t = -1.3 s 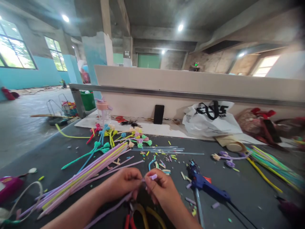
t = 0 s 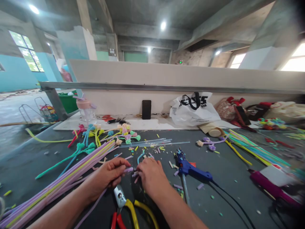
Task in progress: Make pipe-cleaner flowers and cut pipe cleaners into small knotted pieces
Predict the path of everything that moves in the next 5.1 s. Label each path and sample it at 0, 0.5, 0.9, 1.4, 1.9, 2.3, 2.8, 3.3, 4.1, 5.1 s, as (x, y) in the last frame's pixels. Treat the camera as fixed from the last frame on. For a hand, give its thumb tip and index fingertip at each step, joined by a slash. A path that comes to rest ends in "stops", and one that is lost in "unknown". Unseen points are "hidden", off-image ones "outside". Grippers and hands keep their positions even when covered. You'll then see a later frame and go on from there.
purple pipe cleaner with knotted tip: (99, 199) (85, 201) (92, 203) (102, 204) (123, 189) (112, 197) (82, 211) (96, 221) (92, 200) (96, 225)
blue hot glue gun: (191, 170) (191, 170) (191, 170) (191, 170) (191, 170) (191, 170) (185, 165) (185, 162) (185, 153) (201, 164)
left hand: (127, 166)/(129, 167) (125, 162)/(126, 165) (128, 165)/(128, 169) (133, 169)/(130, 178) (132, 177)/(130, 183) (132, 171)/(127, 183) (126, 166)/(126, 171) (123, 163)/(122, 166) (110, 150)/(109, 153) (123, 179)/(120, 178)
right hand: (141, 172)/(138, 172) (141, 168)/(137, 166) (140, 168)/(135, 163) (135, 173)/(132, 172) (134, 174)/(132, 172) (138, 170)/(134, 168) (195, 173)/(188, 160) unknown

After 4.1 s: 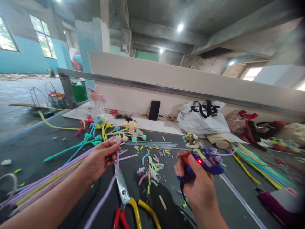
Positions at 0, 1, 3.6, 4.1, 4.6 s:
red and yellow scissors: (125, 199) (125, 199) hidden (184, 223) hidden
purple pipe cleaner with knotted tip: (106, 195) (106, 220) (195, 208) stops
blue hot glue gun: (203, 163) (207, 175) (217, 185) stops
left hand: (121, 146)/(118, 149) (131, 177)/(127, 176) (140, 196)/(150, 186) (139, 196)/(149, 187) (140, 196)/(150, 192)
right hand: (189, 157)/(183, 157) (212, 181)/(210, 173) unknown

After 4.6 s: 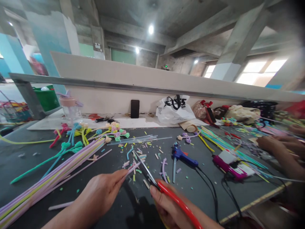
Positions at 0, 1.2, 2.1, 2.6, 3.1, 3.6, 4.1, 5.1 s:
red and yellow scissors: hidden (148, 187) (150, 185) (144, 194) (143, 194) (146, 194) (146, 197) (148, 193)
small bunch of lilac pipe cleaners: (129, 171) (125, 172) (125, 168) (122, 169) stops
left hand: (124, 181)/(133, 176) (125, 177)/(130, 175) (124, 172)/(129, 173) (125, 170)/(120, 183) (125, 170)/(119, 184) (127, 169)/(121, 184) (125, 171)/(120, 184) (127, 170)/(125, 177)

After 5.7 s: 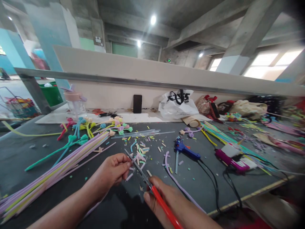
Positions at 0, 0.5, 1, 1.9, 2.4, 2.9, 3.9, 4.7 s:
red and yellow scissors: (151, 186) (150, 182) (152, 181) (148, 181) (147, 182) (151, 179) (147, 181) (150, 175)
small bunch of lilac pipe cleaners: (128, 164) (126, 164) (114, 180) (111, 183) (110, 183) (111, 182) (109, 181) (114, 178)
left hand: (134, 162)/(130, 168) (133, 161)/(130, 169) (132, 158)/(130, 166) (131, 160)/(130, 167) (131, 160)/(129, 168) (130, 156)/(128, 165) (128, 159)/(128, 166) (131, 156)/(131, 164)
right hand: (148, 197)/(148, 196) (144, 191)/(148, 195) (146, 187)/(151, 195) (143, 191)/(148, 194) (143, 190)/(147, 194) (145, 185)/(150, 193) (141, 189)/(144, 192) (145, 180)/(150, 189)

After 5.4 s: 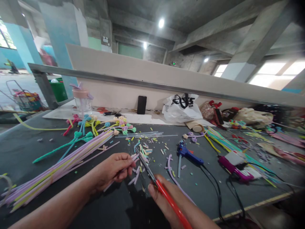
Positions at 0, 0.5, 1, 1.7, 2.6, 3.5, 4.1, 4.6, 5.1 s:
red and yellow scissors: (155, 181) (150, 185) (150, 182) (155, 182) (151, 185) (151, 181) (151, 181) (151, 181) (155, 177)
small bunch of lilac pipe cleaners: (121, 172) (121, 172) (120, 172) (131, 160) (132, 160) (132, 159) (132, 158) (133, 158) (133, 156)
left hand: (135, 160)/(135, 167) (134, 160)/(134, 168) (135, 159)/(134, 166) (134, 162)/(133, 168) (135, 161)/(134, 168) (134, 158)/(133, 167) (134, 159)/(134, 166) (134, 158)/(133, 166) (131, 155)/(131, 162)
right hand: (148, 186)/(152, 192) (147, 193)/(147, 195) (146, 188)/(149, 194) (148, 186)/(154, 194) (145, 190)/(150, 196) (145, 187)/(149, 193) (147, 187)/(148, 192) (145, 186)/(149, 193) (149, 177)/(155, 189)

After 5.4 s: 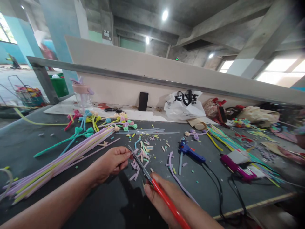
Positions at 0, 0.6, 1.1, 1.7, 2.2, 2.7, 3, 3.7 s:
red and yellow scissors: (151, 180) (150, 182) (151, 183) (150, 184) (151, 180) (153, 177) (163, 171) (132, 176)
small bunch of lilac pipe cleaners: (133, 153) (134, 153) (134, 153) (136, 157) (136, 155) (136, 160) hidden hidden
left hand: (133, 153)/(132, 160) (133, 155)/(133, 162) (134, 155)/(131, 162) (136, 159)/(134, 164) (137, 158)/(135, 163) (137, 155)/(135, 162) (135, 152)/(137, 153) (129, 153)/(130, 171)
right hand: (146, 186)/(149, 191) (146, 190)/(147, 192) (148, 192)/(149, 192) (148, 191)/(149, 187) (148, 189)/(150, 187) (149, 183)/(154, 188) (158, 169)/(158, 180) (119, 183)/(116, 185)

